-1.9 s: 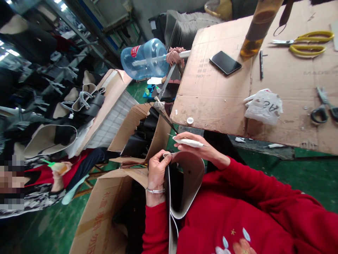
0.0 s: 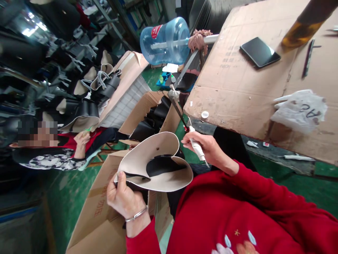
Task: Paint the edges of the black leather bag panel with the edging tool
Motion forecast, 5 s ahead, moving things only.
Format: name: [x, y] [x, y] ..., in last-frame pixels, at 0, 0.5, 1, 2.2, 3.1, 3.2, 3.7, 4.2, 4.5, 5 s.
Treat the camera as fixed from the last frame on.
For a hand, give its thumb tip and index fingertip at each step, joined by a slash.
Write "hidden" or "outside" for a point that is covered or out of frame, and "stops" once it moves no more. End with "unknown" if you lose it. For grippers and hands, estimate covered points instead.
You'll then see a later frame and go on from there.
white double-ended edging tool: [196, 146] [181, 169] [194, 167] [197, 153] [190, 164] [191, 162] [197, 152] [195, 148] [190, 150] [192, 146]
black leather bag panel with beige lining: [157, 166] [158, 171] [163, 171] [161, 167] [163, 172] [162, 172] [166, 177] [168, 190] [166, 193] [164, 189]
left hand: [123, 170]/[120, 170] [124, 169]/[123, 169] [126, 168]/[124, 169] [132, 181]/[127, 184] [115, 166]/[124, 158] [123, 157]/[132, 155] [128, 164]/[131, 177] [103, 199]/[112, 218] [112, 188]/[123, 189] [168, 147]/[173, 143]
right hand: [185, 147]/[184, 143] [181, 167]/[176, 166] [188, 167]/[185, 164] [186, 158]/[191, 151] [183, 166]/[181, 165] [184, 166]/[183, 164] [185, 155]/[190, 150] [184, 152]/[189, 146] [179, 155]/[183, 150] [180, 150]/[185, 144]

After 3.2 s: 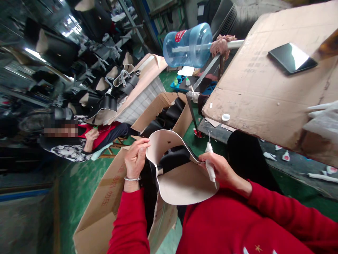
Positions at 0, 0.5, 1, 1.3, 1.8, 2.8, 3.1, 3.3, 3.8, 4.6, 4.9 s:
white double-ended edging tool: [210, 162] [218, 152] [216, 147] [211, 149] [213, 145] [215, 144] [241, 142] [268, 129] [258, 119] [281, 112] [245, 128]
black leather bag panel with beige lining: [181, 167] [186, 172] [187, 185] [182, 189] [181, 185] [199, 191] [196, 183] [198, 175] [201, 171] [200, 176] [201, 178]
left hand: [145, 147]/[152, 147] [153, 153]/[151, 167] [127, 184]/[131, 205] [130, 177]/[139, 180] [186, 143]/[190, 142] [203, 149]/[202, 148] [202, 145]/[199, 144] [203, 143]/[200, 143] [210, 141]/[207, 142] [211, 144]/[209, 144] [214, 145]/[211, 146]
right hand: [202, 165]/[201, 163] [205, 154]/[210, 149] [204, 150]/[209, 145] [199, 153]/[203, 148] [201, 148]/[205, 143] [203, 144]/[207, 143] [226, 137]/[223, 129] [250, 123]/[245, 119] [240, 117]/[239, 118] [265, 108]/[258, 111] [234, 129]/[229, 134]

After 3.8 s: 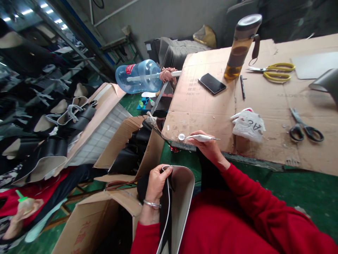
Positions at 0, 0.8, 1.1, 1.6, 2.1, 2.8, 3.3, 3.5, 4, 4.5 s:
white double-ended edging tool: [202, 138] [213, 132] [193, 151] [189, 152] [187, 150] [199, 141] [193, 143] [201, 139] [194, 151] [187, 156]
black leather bag panel with beige lining: [170, 208] [170, 215] [172, 217] [174, 220] [175, 221] [172, 215] [171, 216] [171, 219] [169, 222] [168, 225]
left hand: [174, 168]/[173, 169] [175, 171]/[174, 171] [177, 172]/[176, 172] [179, 173]/[179, 173] [181, 175]/[181, 178] [175, 172]/[175, 169] [174, 172]/[174, 170] [172, 172]/[172, 171] [171, 174]/[171, 172] [171, 176]/[171, 173]
right hand: [189, 140]/[190, 140] [201, 132]/[200, 132] [184, 156]/[185, 159] [181, 156]/[184, 161] [179, 156]/[184, 163] [187, 141]/[188, 141] [183, 144]/[184, 143] [188, 140]/[188, 141] [186, 153]/[186, 156] [179, 161]/[181, 165]

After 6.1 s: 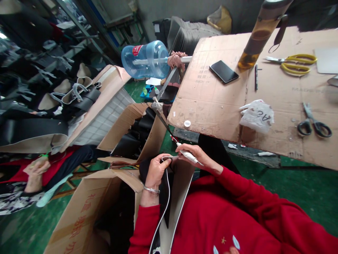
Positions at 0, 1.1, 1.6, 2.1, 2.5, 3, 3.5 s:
white double-ended edging tool: [188, 155] [200, 151] [200, 148] [203, 151] [192, 155] [123, 172] hidden
black leather bag panel with beige lining: [169, 201] hidden [135, 159] [96, 148] [113, 150] hidden hidden
large open cardboard box with red print: [98, 217] [98, 217] [98, 217] [98, 217] [98, 217] outside outside
right hand: [178, 159]/[177, 153] [187, 149]/[187, 146] [188, 146]/[188, 143] [190, 149]/[191, 144] [179, 156]/[180, 149] [116, 181]/[121, 169] unknown

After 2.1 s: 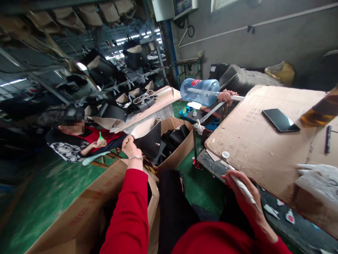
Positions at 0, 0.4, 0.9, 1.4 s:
white double-ended edging tool: [242, 188] [227, 185] [152, 168] hidden
black leather bag panel with beige lining: [147, 140] [155, 147] hidden hidden
large open cardboard box with red print: [103, 217] [103, 217] [75, 250] [82, 233]
left hand: [133, 136]/[132, 136] [148, 168]/[145, 165] [157, 197]/[159, 199] [160, 199]/[160, 199]
right hand: [228, 179]/[227, 174] [212, 180]/[213, 174] [145, 172]/[151, 165] unknown

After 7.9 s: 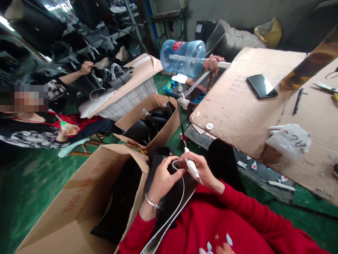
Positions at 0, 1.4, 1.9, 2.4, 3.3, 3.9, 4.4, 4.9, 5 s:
white double-ended edging tool: [192, 167] [194, 166] [194, 165] [218, 157] [235, 135] [231, 131] [232, 131] [245, 131] [226, 138]
black leather bag panel with beige lining: [169, 198] [172, 187] [172, 186] [174, 188] [182, 174] [185, 174] [184, 176] [182, 183] [182, 184]
left hand: [184, 169]/[181, 159] [162, 180]/[167, 177] [165, 183]/[170, 179] [164, 182]/[168, 179] [185, 153]/[186, 155] [191, 152]/[191, 153] [190, 152]/[190, 152] [192, 154]/[192, 154] [193, 154]/[193, 154]
right hand: [180, 164]/[180, 162] [187, 169]/[182, 168] [184, 171]/[184, 163] [207, 152]/[207, 148] [222, 131]/[220, 130] [219, 128]/[217, 128] [219, 127]/[217, 127] [236, 128]/[229, 130] [221, 136]/[215, 138]

